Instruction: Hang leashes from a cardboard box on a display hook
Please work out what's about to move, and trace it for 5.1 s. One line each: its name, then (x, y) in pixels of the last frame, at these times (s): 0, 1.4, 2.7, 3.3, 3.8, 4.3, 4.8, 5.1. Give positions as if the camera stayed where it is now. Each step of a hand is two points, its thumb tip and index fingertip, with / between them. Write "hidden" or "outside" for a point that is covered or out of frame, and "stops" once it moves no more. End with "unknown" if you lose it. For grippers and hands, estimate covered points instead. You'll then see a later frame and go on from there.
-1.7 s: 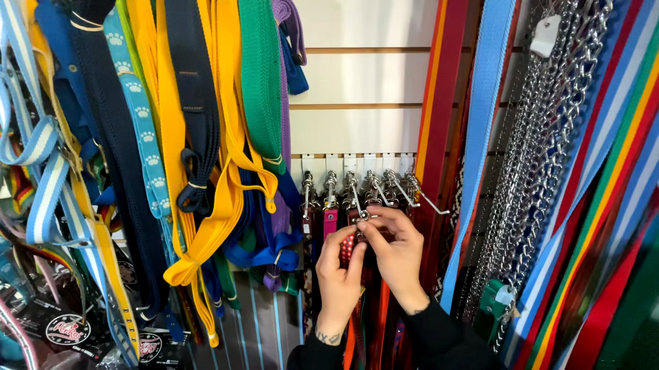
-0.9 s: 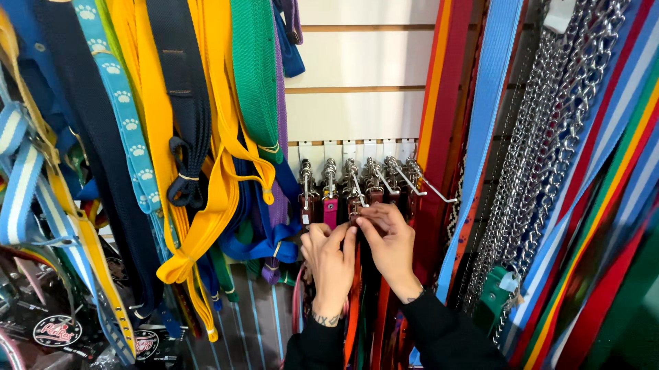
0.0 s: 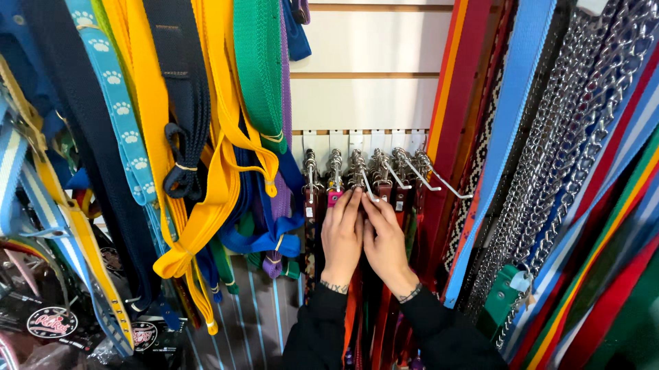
red polka-dot leash: (355, 195) outside stops
left hand: (358, 210)/(361, 189) outside outside outside outside outside outside outside
right hand: (369, 220)/(363, 196) outside outside outside outside outside outside outside

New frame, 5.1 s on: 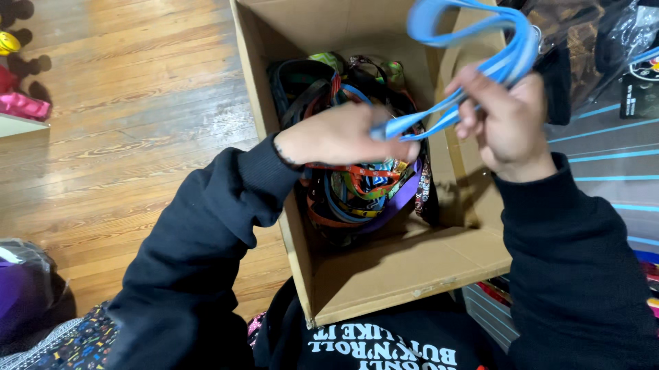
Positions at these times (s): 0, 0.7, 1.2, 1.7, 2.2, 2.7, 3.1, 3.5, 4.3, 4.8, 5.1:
blue and white striped leash: (479, 72) (378, 90) (401, 112) (375, 101) (379, 105) (395, 153) (404, 193) (429, 221) (630, 324) outside outside
left hand: (417, 153)/(388, 153) (390, 76)/(406, 82) (417, 152)/(401, 152) (393, 115)/(400, 118) (380, 123)/(381, 126) (407, 195)/(416, 160) (449, 283)/(451, 261) (485, 325)/(490, 300) outside outside outside
right hand: (463, 68)/(453, 92) (383, 157)/(391, 160) (414, 103)/(403, 107) (395, 191)/(381, 140) (422, 187)/(430, 169) (448, 214)/(456, 202) (463, 254)/(485, 239) (484, 290)/(508, 274) outside outside unknown

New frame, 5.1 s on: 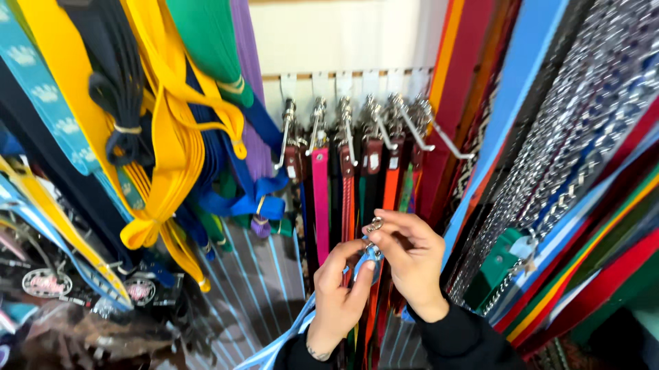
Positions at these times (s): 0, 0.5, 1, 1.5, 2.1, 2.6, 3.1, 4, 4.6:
blue and white striped leash: (355, 269) (391, 221) (382, 204) (376, 234) (365, 252) (350, 214) (350, 214) (350, 214) hidden
left hand: (369, 262)/(366, 244) (389, 203)/(384, 193) (377, 184)/(378, 173) (374, 174)/(376, 148) (368, 161)/(373, 135) (322, 238)/(321, 214) outside outside outside
right hand: (374, 233)/(377, 213) (392, 166)/(408, 148) (380, 146)/(389, 131) (389, 172)/(385, 148) (384, 173)/(374, 135) (335, 239)/(324, 214) outside outside outside

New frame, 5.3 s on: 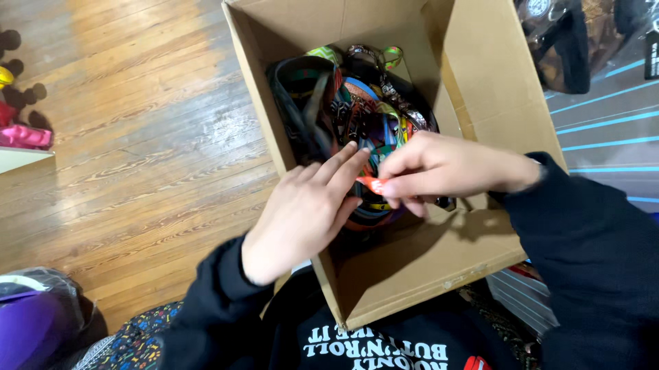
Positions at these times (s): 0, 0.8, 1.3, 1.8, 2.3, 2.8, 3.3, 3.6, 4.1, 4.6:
orange paw-print leash: (371, 184) (387, 157) (444, 170) (394, 138) (416, 136) (382, 134) (401, 135) (403, 148) (422, 188) (450, 243)
left hand: (361, 198)/(365, 151) (387, 133)/(414, 126) (415, 182)/(425, 165) (390, 127)/(407, 132) (408, 167)/(405, 182) (407, 131)/(427, 145) (412, 164)/(400, 156) (402, 175)/(403, 146) (401, 206)/(412, 185) (422, 265)/(450, 250)
right hand: (380, 193)/(404, 210) (426, 153)/(431, 160) (438, 98)/(413, 99) (422, 187)/(420, 193) (434, 113)/(417, 110) (402, 185)/(399, 183) (411, 164)/(415, 176) (409, 182)/(396, 173) (479, 202)/(505, 171) (511, 237)/(512, 211)

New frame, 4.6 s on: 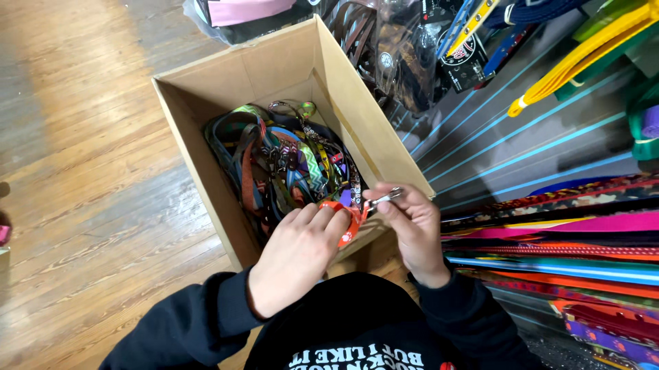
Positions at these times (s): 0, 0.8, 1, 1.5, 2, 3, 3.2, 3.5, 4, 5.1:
orange paw-print leash: (345, 221) (385, 225) (413, 226) (562, 298) outside outside outside outside outside (401, 236)
left hand: (327, 243)/(340, 223) (436, 265)/(459, 245) (506, 286)/(551, 270) outside outside outside outside outside outside outside
right hand: (379, 203)/(377, 186) (485, 253)/(486, 231) (558, 282)/(568, 259) outside outside unknown

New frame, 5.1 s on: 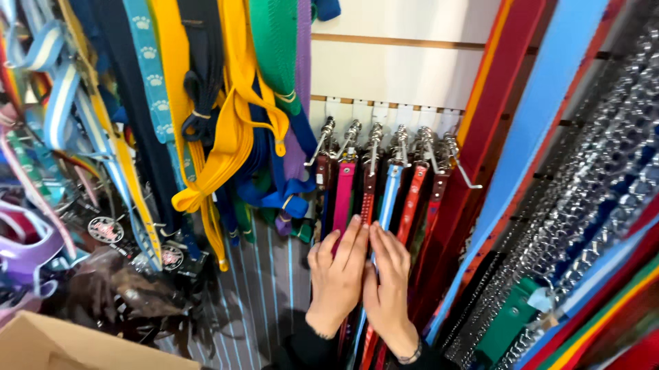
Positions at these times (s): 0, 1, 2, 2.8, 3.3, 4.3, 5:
left hand: (361, 252)/(365, 226) outside outside outside outside outside outside
right hand: (372, 263)/(373, 230) outside outside outside outside outside outside

